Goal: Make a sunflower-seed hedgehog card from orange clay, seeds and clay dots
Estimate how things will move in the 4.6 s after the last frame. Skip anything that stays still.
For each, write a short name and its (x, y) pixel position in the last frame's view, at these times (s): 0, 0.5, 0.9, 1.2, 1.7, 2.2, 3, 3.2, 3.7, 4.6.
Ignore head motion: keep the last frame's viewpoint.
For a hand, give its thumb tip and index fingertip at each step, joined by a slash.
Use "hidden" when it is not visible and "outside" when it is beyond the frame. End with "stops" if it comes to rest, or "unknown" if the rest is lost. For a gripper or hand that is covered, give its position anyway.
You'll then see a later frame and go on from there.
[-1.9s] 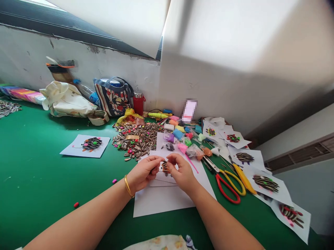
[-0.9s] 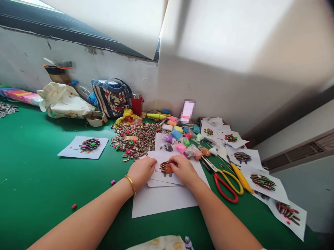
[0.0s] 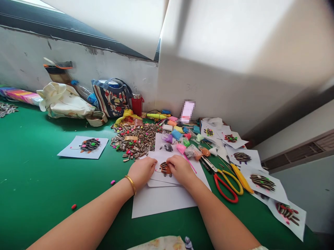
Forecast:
striped sunflower seed: hidden hidden hidden hidden hidden (159, 163) (162, 164) (164, 163) (169, 165) (167, 165)
left hand: (154, 164)/(157, 163) (154, 164)/(157, 163) (154, 165)/(157, 163) (154, 165)/(157, 163) (148, 150)/(159, 154) (150, 151)/(164, 156) (163, 161)/(159, 166) (164, 162)/(161, 167) (160, 158)/(160, 161) (160, 159)/(160, 161)

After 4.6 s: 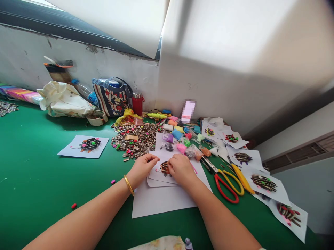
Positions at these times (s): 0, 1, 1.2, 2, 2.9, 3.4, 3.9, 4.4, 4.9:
handful of sunflower seeds: hidden (154, 168) (153, 170) (146, 163) (146, 164) (146, 164) (146, 164) hidden hidden
striped sunflower seed: hidden hidden (158, 165) (171, 167) (167, 167) (167, 167) (167, 167) hidden hidden
striped sunflower seed: hidden (158, 184) (158, 184) (158, 184) (158, 184) (158, 184) (158, 184) (158, 184) (159, 176)
left hand: (161, 159)/(160, 161) (150, 152)/(163, 155) (152, 152)/(166, 158) (147, 151)/(151, 155) (148, 151)/(152, 155) (149, 151)/(152, 155) (149, 151)/(152, 155) (163, 172)/(160, 171) (159, 192)/(155, 188)
right hand: (169, 164)/(169, 166) (163, 167)/(160, 162) (162, 169)/(158, 162) (175, 168)/(171, 169) (170, 168)/(169, 171) (170, 168)/(168, 171) (170, 168)/(169, 172) (183, 160)/(178, 158) (178, 160)/(175, 159)

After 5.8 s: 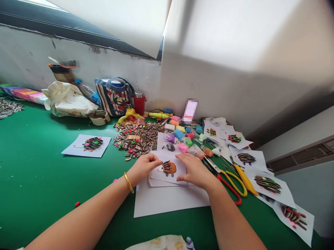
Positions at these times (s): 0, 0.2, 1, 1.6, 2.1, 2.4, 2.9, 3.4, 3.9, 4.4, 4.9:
striped sunflower seed: (162, 162) (161, 158) (166, 161) (171, 168) (169, 167) (168, 167) (168, 167) (168, 167) hidden hidden hidden
left hand: (163, 162)/(158, 166) (162, 157)/(157, 162) (165, 161)/(163, 166) (155, 163)/(156, 164) (155, 164)/(156, 164) (155, 163)/(156, 164) (155, 164)/(156, 164) (156, 164)/(156, 164) (150, 149)/(159, 151) (151, 149)/(167, 154) (167, 163)/(162, 168)
right hand: (178, 177)/(176, 157) (179, 185)/(176, 157) (171, 162)/(170, 163) (175, 168)/(170, 168) (171, 168)/(168, 169) (172, 168)/(169, 169) (171, 168)/(168, 171) (170, 168)/(168, 170) (174, 163)/(170, 163) (169, 165)/(165, 162) (168, 166)/(167, 168)

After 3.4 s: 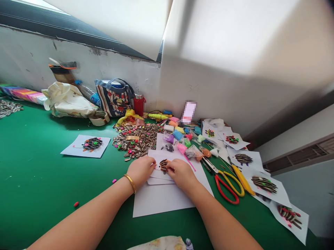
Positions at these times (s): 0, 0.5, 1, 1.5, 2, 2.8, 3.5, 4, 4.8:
striped sunflower seed: hidden hidden (163, 164) (165, 164) (172, 167) (170, 168) (169, 161) (168, 161) hidden
left hand: (155, 165)/(155, 165) (149, 150)/(158, 152) (150, 150)/(166, 155) (166, 164)/(161, 168) (161, 159)/(160, 164) (159, 159)/(159, 163) (154, 161)/(156, 162) stops
right hand: (169, 168)/(166, 170) (173, 163)/(169, 163) (168, 165)/(164, 163) (167, 167)/(166, 168) (173, 167)/(173, 169) (172, 168)/(172, 170) (172, 159)/(170, 160) (170, 159)/(169, 160) (177, 161)/(170, 154)

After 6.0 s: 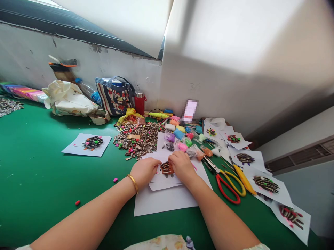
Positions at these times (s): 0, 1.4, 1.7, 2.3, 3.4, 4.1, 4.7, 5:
handful of sunflower seeds: hidden (156, 171) (155, 173) hidden hidden hidden (151, 164) (154, 168)
striped sunflower seed: hidden (160, 164) (164, 161) (172, 156) (170, 163) (170, 163) hidden hidden
left hand: (157, 165)/(161, 165) (155, 150)/(172, 160) (163, 159)/(164, 165) (160, 155)/(161, 159) (158, 154)/(158, 157) (158, 154)/(158, 157) (148, 148)/(158, 152) (150, 148)/(166, 153)
right hand: (172, 160)/(169, 162) (164, 164)/(159, 163) (168, 163)/(165, 164) (174, 158)/(172, 157) (174, 164)/(171, 165) (173, 163)/(169, 165) (174, 161)/(169, 160) (160, 170)/(158, 165)

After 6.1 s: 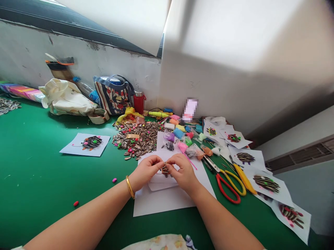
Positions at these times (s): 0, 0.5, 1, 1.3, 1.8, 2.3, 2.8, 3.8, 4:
handful of sunflower seeds: hidden hidden hidden hidden hidden (145, 166) (153, 169) (147, 164) (147, 165)
striped sunflower seed: (165, 163) (176, 162) (172, 164) (171, 164) (170, 164) hidden hidden hidden hidden
striped sunflower seed: hidden hidden hidden hidden hidden hidden (158, 166) (173, 166) (171, 167)
left hand: (166, 162)/(162, 167) (160, 157)/(160, 161) (160, 158)/(159, 162) (160, 159)/(159, 162) (161, 159)/(160, 162) (152, 150)/(157, 154) (150, 149)/(164, 153) (145, 148)/(153, 151) (146, 148)/(154, 151)
right hand: (168, 165)/(167, 167) (179, 161)/(179, 163) (175, 165)/(174, 166) (173, 165)/(172, 167) (172, 165)/(171, 166) (173, 164)/(172, 165) (161, 170)/(159, 165) (177, 166)/(173, 168) (175, 168)/(171, 169)

